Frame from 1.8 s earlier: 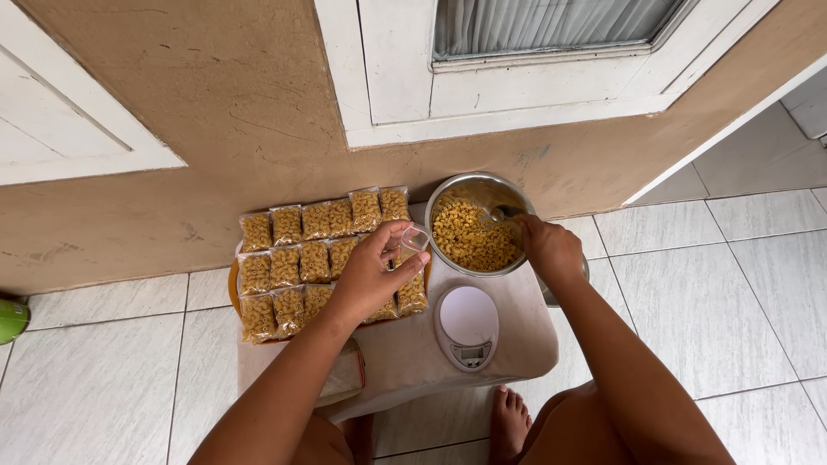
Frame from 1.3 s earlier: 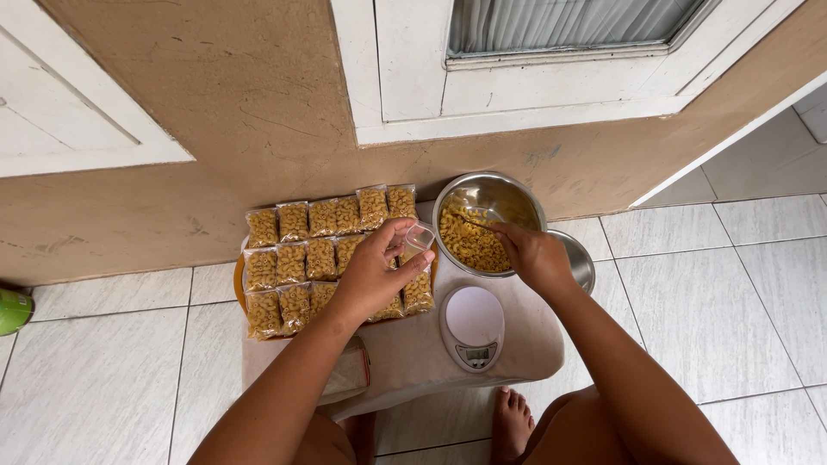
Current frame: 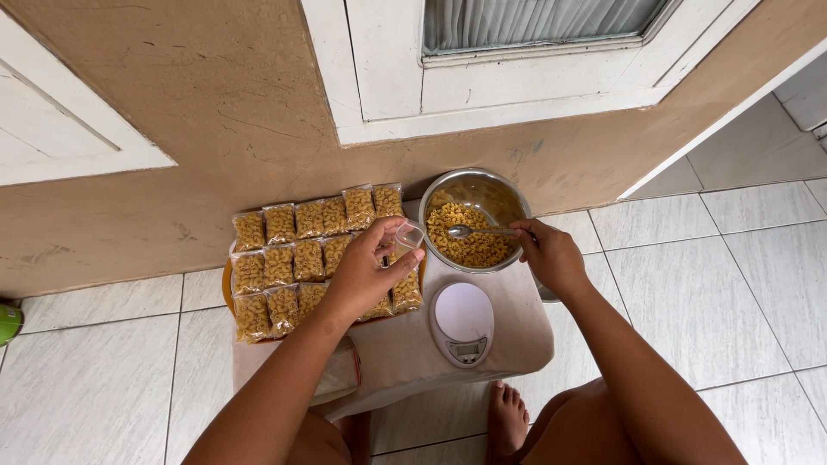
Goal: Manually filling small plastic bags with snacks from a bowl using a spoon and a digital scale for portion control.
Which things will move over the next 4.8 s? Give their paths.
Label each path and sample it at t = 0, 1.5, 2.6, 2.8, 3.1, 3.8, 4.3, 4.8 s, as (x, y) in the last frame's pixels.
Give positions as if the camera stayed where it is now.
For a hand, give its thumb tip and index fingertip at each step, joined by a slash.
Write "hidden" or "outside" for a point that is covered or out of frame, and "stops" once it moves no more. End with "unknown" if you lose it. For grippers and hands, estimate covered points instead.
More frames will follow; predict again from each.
metal spoon: (486, 231) (486, 231) (483, 219) (489, 224) (481, 230) (487, 222) (465, 224) (481, 225)

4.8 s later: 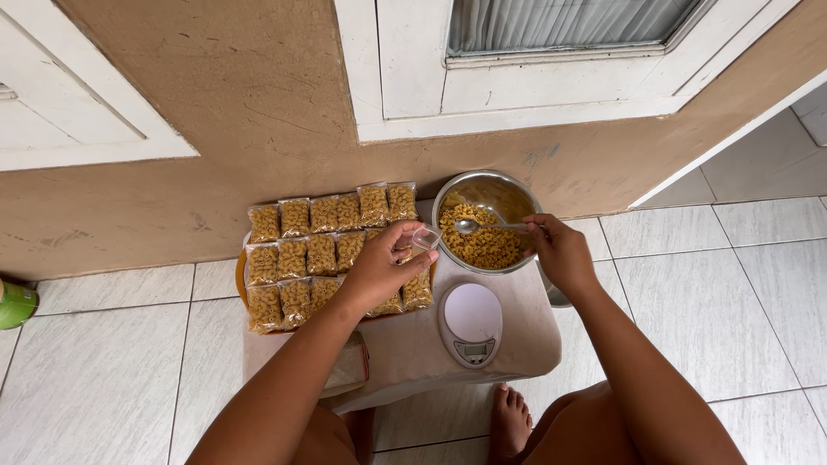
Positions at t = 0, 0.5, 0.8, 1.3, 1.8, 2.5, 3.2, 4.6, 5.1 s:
right hand: (534, 226)/(526, 224) (528, 232)/(518, 228) (532, 230)/(521, 227) (530, 230)/(519, 226) (547, 213)/(534, 209) (534, 226)/(525, 224) (514, 229)/(505, 226) (527, 228)/(516, 225) (531, 225)/(521, 224)

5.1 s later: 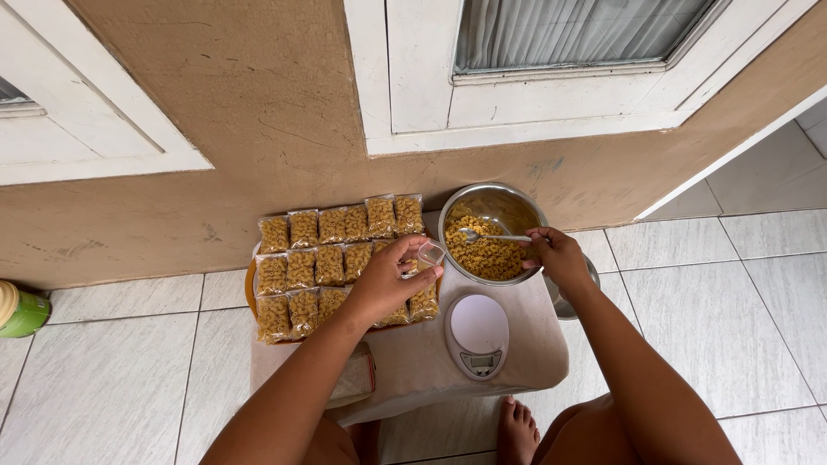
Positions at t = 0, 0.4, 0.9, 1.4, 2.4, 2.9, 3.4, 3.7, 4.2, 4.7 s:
metal spoon: (499, 236) (496, 227) (522, 206) (535, 208) (522, 231) (508, 238) (496, 236) (498, 233) (500, 237) (513, 231)
small clear plastic bag: (426, 256) (429, 258) (428, 265) (434, 297) (455, 348) (443, 309) (442, 308) (444, 307) (441, 305) (445, 286)
left hand: (439, 271)/(429, 242) (441, 272)/(431, 244) (440, 283)/(427, 253) (449, 318)/(431, 278) (480, 365)/(454, 328) (463, 326)/(442, 294) (459, 320)/(444, 291) (460, 321)/(445, 292) (456, 318)/(440, 290) (462, 301)/(445, 276)
right hand: (536, 236)/(527, 235) (550, 231)/(537, 225) (581, 215)/(567, 208) (577, 213)/(567, 209) (556, 233)/(545, 226) (540, 237)/(532, 234) (526, 232)/(517, 231) (528, 231)/(516, 229) (537, 232)/(526, 232) (562, 231)/(548, 228)

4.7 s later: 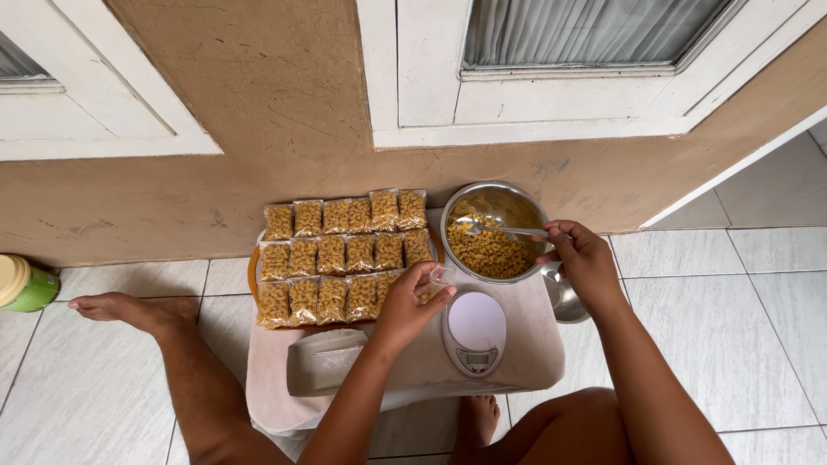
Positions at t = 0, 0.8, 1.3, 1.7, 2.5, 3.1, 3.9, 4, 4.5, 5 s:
right hand: (555, 232)/(542, 229) (555, 240)/(544, 237) (538, 241)/(529, 239) (541, 242)/(531, 240) (543, 239)/(534, 237) (536, 240)/(524, 236) (548, 229)/(536, 227) (546, 236)/(534, 232) (548, 235)/(538, 232) (541, 235)/(532, 233)

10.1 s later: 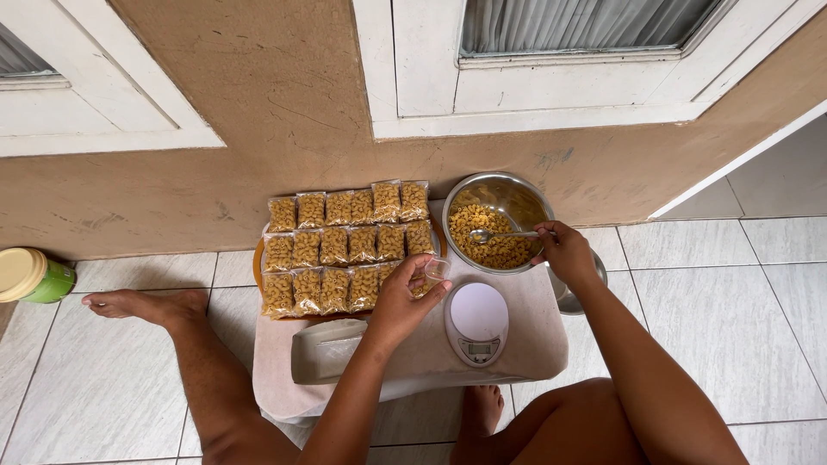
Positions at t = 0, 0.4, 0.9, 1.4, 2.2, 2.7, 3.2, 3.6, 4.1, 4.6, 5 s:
metal spoon: (507, 234) (509, 232) (500, 222) (496, 224) (506, 232) (506, 221) (480, 238) (503, 227) (500, 232) stops

